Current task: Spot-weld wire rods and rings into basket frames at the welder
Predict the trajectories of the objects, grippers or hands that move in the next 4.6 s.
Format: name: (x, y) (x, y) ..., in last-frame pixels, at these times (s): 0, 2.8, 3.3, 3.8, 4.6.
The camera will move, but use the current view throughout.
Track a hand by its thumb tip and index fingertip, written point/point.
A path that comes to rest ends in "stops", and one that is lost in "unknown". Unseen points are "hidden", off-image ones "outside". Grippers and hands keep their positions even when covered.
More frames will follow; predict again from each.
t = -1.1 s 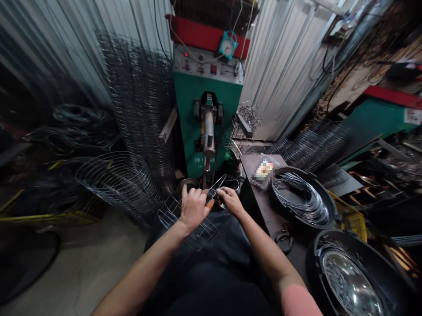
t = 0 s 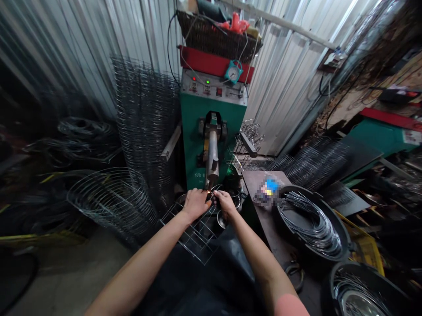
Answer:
wire basket frame: hidden (87, 197) (106, 200) (99, 191) (202, 239)
left hand: (210, 200)/(206, 198) (76, 242)/(63, 228) (134, 215)/(137, 215) (55, 198)/(59, 194) (188, 238)/(183, 229)
right hand: (213, 190)/(214, 196) (203, 252)/(204, 247) (223, 247)/(223, 245) (222, 243)/(220, 239) (223, 243)/(217, 240)

